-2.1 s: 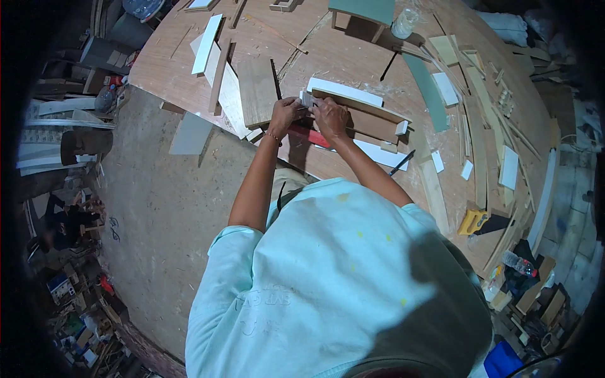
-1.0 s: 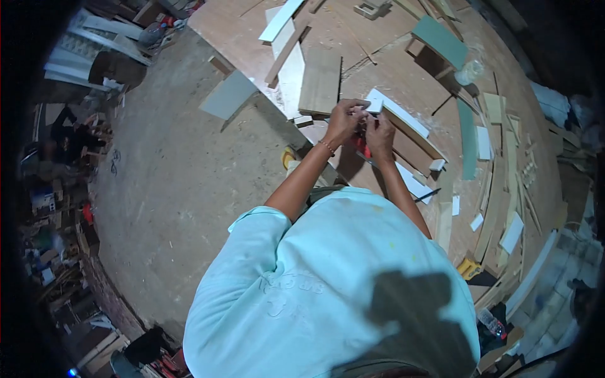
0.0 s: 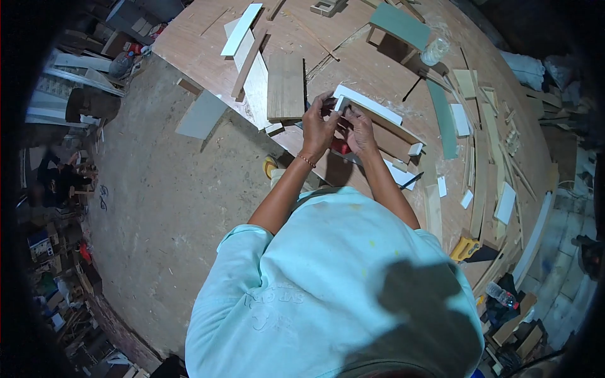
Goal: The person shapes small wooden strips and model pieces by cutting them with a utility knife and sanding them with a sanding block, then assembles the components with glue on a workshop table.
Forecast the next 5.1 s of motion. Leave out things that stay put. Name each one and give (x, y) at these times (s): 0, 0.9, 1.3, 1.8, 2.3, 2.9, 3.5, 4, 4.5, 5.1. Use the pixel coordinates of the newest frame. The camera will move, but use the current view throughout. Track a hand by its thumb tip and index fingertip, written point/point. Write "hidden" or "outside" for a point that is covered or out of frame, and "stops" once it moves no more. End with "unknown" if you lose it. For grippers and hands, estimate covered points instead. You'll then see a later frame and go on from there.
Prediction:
left hand: (340, 113)/(332, 95) (333, 109)/(330, 104) (328, 113)/(332, 115) (328, 115)/(331, 118) (335, 117)/(332, 114) (328, 111)/(332, 103) (329, 116)/(335, 101) (331, 117)/(336, 105) stops
right hand: (346, 110)/(342, 106) (347, 110)/(346, 103) (335, 116)/(344, 98) (334, 116)/(345, 100) (338, 119)/(342, 104) stops

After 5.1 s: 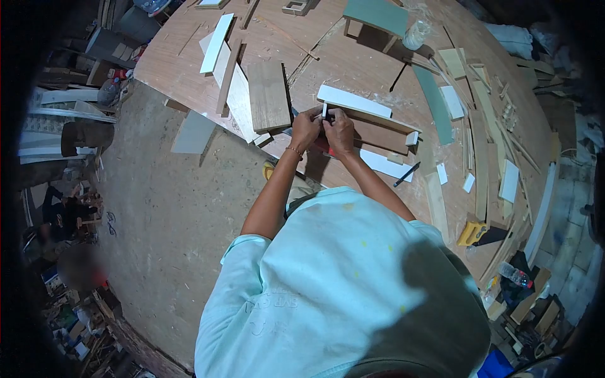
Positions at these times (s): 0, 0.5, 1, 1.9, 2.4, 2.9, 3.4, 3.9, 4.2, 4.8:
small white-faced wooden piece: (324, 112) (324, 111) (324, 111) (323, 110) (323, 110) (323, 111) (320, 113) (332, 109) (398, 120) (427, 121)
left hand: (321, 118)/(321, 108) (320, 117)/(322, 108) (316, 120)/(319, 108) (321, 120)/(321, 108) (323, 119)/(321, 108) (316, 122)/(314, 106) (315, 114)/(313, 107) (337, 109)/(339, 105) (407, 135)/(405, 124) (445, 151)/(445, 138)
right hand: (325, 120)/(330, 112) (324, 121)/(330, 113) (322, 123)/(330, 113) (324, 121)/(329, 113) (326, 122)/(330, 112) (323, 121)/(329, 112) (324, 122)/(330, 112) (333, 114)/(335, 109) (374, 127)/(376, 128) (427, 139)/(426, 134)

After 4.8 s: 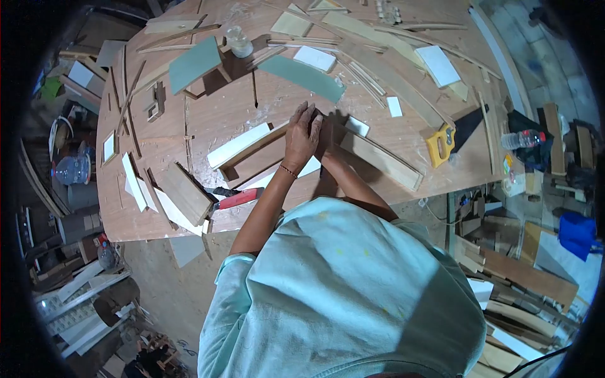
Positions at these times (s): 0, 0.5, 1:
small white-faced wooden piece: (288, 107) (306, 90) hidden
left hand: (319, 118)/(312, 106) (310, 90)/(304, 81) (317, 81)/(314, 73)
right hand: (304, 120)/(301, 116) (314, 84)/(312, 78) (322, 64)/(326, 58)

